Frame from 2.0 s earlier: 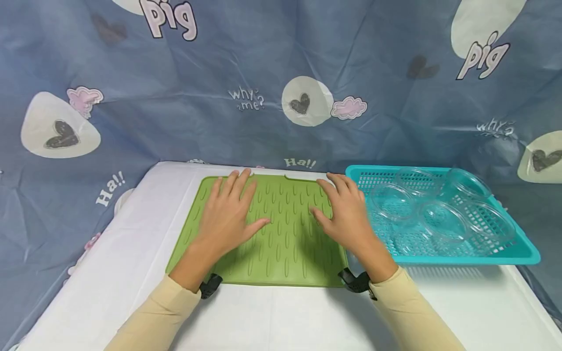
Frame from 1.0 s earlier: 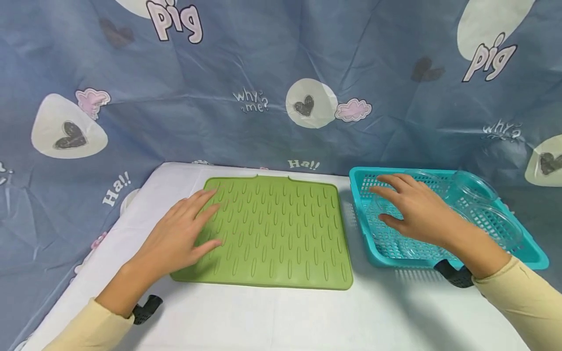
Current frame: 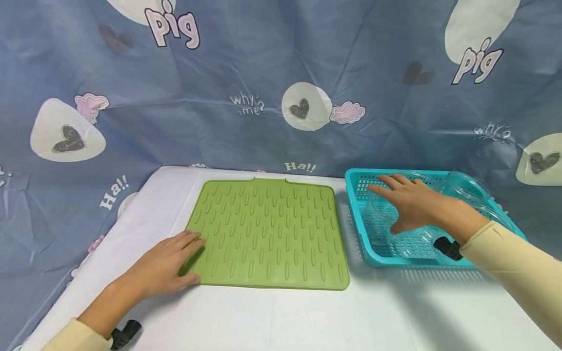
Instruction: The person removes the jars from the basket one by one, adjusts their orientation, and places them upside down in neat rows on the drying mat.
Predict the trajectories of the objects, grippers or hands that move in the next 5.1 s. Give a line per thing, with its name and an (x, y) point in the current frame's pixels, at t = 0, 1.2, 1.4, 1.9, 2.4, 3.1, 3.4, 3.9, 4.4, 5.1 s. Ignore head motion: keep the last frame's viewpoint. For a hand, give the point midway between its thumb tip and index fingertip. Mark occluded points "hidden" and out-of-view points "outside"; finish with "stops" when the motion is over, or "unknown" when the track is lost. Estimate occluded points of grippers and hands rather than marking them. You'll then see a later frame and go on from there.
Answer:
clear plastic jar: (385, 216) (384, 214) (384, 207) (383, 199) (386, 182) (394, 162) (394, 159) (378, 144) (360, 142) (338, 145)
right hand: (371, 209) (371, 213) (375, 208) (384, 195) (386, 183) (398, 163) (397, 160) (384, 143) (370, 140) (347, 145)

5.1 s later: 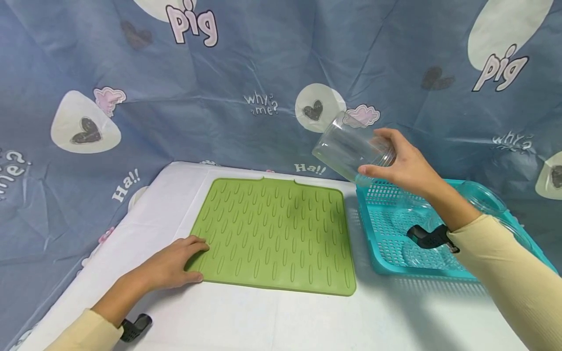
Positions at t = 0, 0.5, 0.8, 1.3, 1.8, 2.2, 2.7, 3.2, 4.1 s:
clear plastic jar: (354, 148) (324, 159) (309, 161) (290, 169) (273, 175) (262, 183) (257, 187) (253, 193) (244, 198)
right hand: (362, 149) (330, 159) (314, 163) (294, 166) (275, 170) (262, 178) (256, 183) (251, 186) (246, 192)

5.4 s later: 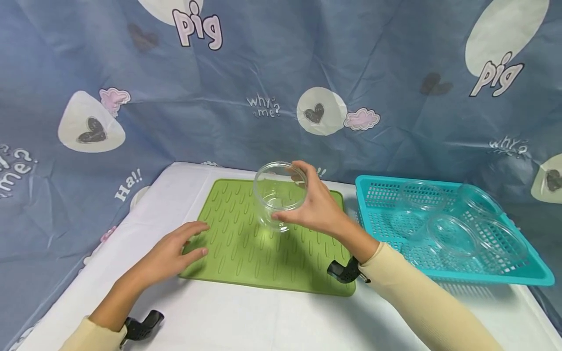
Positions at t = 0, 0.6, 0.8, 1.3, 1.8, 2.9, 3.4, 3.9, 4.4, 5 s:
clear plastic jar: (278, 196) (278, 206) (280, 210) (278, 218) (268, 221) (262, 226) (266, 240) (257, 228) (270, 189) (267, 175)
left hand: (203, 237) (211, 230) (214, 231) (220, 225) (234, 213) (245, 215) (238, 226) (222, 222) (202, 255) (205, 263)
right hand: (277, 189) (273, 203) (270, 207) (264, 217) (251, 221) (257, 228) (268, 244) (273, 230) (279, 184) (269, 166)

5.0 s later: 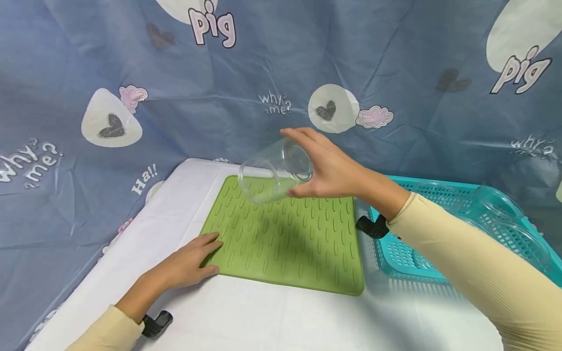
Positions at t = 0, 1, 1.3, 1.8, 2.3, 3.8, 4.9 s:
clear plastic jar: (276, 171) (261, 173) (255, 176) (249, 170) (244, 173) (241, 182) (243, 180)
right hand: (278, 162) (262, 164) (252, 164) (246, 161) (241, 162) (237, 169) (246, 162)

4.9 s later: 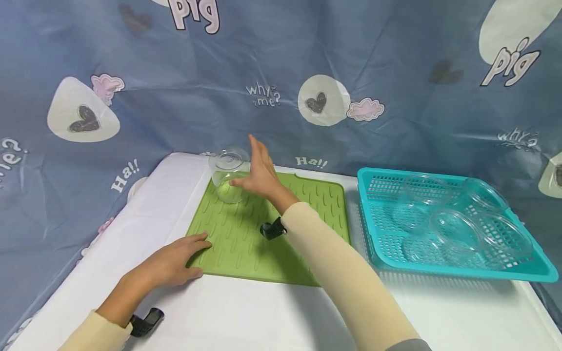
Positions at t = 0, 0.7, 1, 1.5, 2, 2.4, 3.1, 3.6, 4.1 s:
clear plastic jar: (443, 237) (443, 237) (443, 237) (443, 237) (443, 237) (443, 237) (443, 237) (432, 233) (430, 235)
right hand: (233, 158) (269, 187) (289, 194) (363, 207) (437, 212) (458, 214) (438, 228) (429, 229) (430, 231)

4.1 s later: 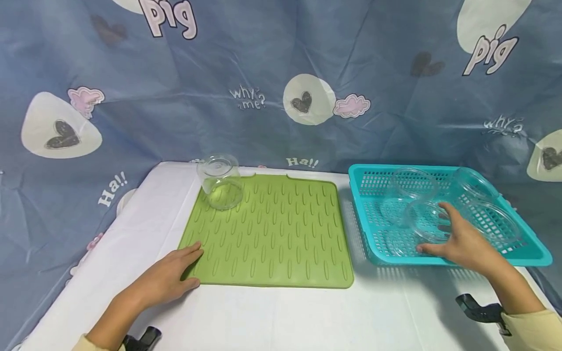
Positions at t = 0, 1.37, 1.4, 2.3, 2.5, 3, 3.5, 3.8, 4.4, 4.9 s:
clear plastic jar: (421, 228) (438, 190) (437, 188) (373, 181) (363, 182) (333, 187) (323, 194) (314, 202) (315, 211) (320, 211)
right hand: (422, 224) (437, 184) (435, 182) (363, 176) (350, 180) (315, 185) (301, 193) (294, 201) (294, 210) (298, 210)

